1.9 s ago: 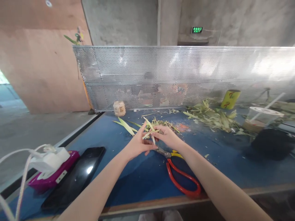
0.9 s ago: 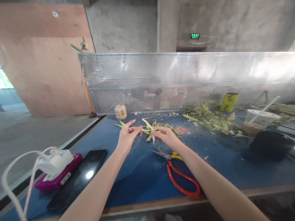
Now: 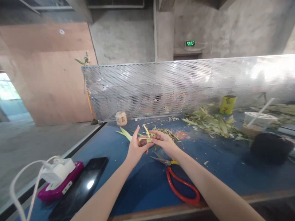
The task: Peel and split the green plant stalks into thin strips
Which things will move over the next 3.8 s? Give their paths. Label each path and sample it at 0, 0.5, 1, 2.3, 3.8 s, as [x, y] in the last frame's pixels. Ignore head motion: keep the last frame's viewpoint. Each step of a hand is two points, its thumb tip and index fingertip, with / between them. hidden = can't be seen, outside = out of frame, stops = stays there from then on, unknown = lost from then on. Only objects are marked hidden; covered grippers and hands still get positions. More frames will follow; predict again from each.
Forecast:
pale green plant stalk: [149, 138] [149, 137] [153, 141] [151, 145] [150, 140]
left hand: [153, 143]/[139, 126] [150, 139]/[138, 126] [152, 142]/[145, 129] [150, 141]/[142, 127] [145, 140]/[139, 124]
right hand: [150, 140]/[148, 132] [154, 138]/[152, 132] [153, 139]/[153, 141] stops

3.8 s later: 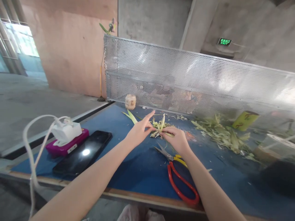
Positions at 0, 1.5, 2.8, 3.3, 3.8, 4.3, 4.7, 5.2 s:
left hand: [154, 128]/[153, 110] [161, 133]/[151, 115] [164, 133]/[157, 115] [164, 134]/[159, 116] [165, 137]/[159, 115] [163, 135]/[151, 114] [164, 133]/[151, 114] [163, 133]/[157, 117]
right hand: [161, 132]/[159, 132] [162, 132]/[161, 130] [164, 130]/[162, 137] [164, 129]/[160, 134] [166, 127]/[160, 131] [165, 127]/[161, 135] [165, 126]/[161, 134] [168, 127]/[159, 126]

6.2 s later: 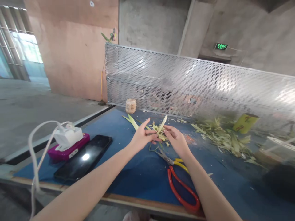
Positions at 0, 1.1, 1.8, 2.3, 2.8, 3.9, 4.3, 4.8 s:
left hand: [160, 135]/[150, 119] [158, 132]/[142, 116] [165, 144]/[147, 121] [160, 138]/[148, 115] [159, 141]/[151, 116] [156, 141]/[160, 122] [159, 140]/[157, 118] [157, 135]/[155, 118]
right hand: [165, 131]/[161, 127] [163, 134]/[158, 134] [164, 132]/[164, 135] [164, 130]/[166, 136] [164, 131]/[166, 137] [162, 134]/[164, 140] [162, 132]/[165, 139] [166, 131]/[163, 136]

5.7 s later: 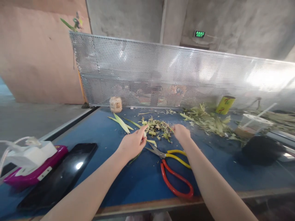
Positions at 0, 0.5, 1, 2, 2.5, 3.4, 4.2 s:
pale green plant stalk: [146, 137] [145, 136] [145, 136] [148, 130] stops
left hand: [145, 138]/[148, 125] [145, 138]/[148, 127] [147, 138]/[146, 125] [149, 135]/[141, 117] [149, 133]/[139, 115] [150, 134]/[136, 114] [149, 134]/[135, 113]
right hand: [177, 132]/[174, 131] [158, 138]/[160, 138] [156, 131]/[155, 129] [153, 131]/[148, 128] [151, 133]/[149, 131] [151, 131]/[149, 131] [152, 133]/[153, 122]

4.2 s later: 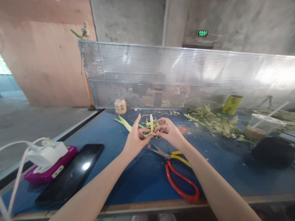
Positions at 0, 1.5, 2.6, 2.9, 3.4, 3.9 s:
pale green plant stalk: [152, 132] [151, 137] [149, 136] [150, 137] [152, 136] [149, 138]
left hand: [154, 135]/[140, 115] [152, 132]/[135, 114] [151, 131]/[136, 118] [152, 131]/[137, 116] [152, 131]/[138, 115] [154, 139]/[146, 124]
right hand: [156, 134]/[158, 123] [152, 140]/[152, 143] [149, 142]/[150, 138] [150, 136]/[151, 137] [153, 134]/[155, 137] [157, 129]/[155, 127]

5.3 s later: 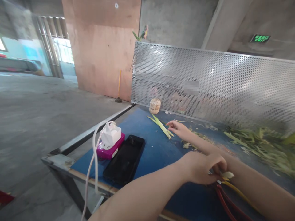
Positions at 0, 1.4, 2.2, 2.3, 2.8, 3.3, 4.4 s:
pale green plant stalk: [225, 177] [213, 157] [186, 130] [182, 128] [196, 130] [232, 177] [213, 149]
left hand: [222, 180]/[224, 171] [216, 162]/[216, 158] [187, 130]/[185, 127] [184, 129]/[181, 124] [197, 134]/[192, 132] [225, 174]/[235, 177] [214, 154]/[215, 147]
right hand: [170, 129]/[166, 126] [189, 125]/[181, 122] [236, 126]/[231, 129] [243, 120]/[237, 128] [232, 102]/[229, 119] [223, 60]/[212, 83] [215, 134]/[211, 136]

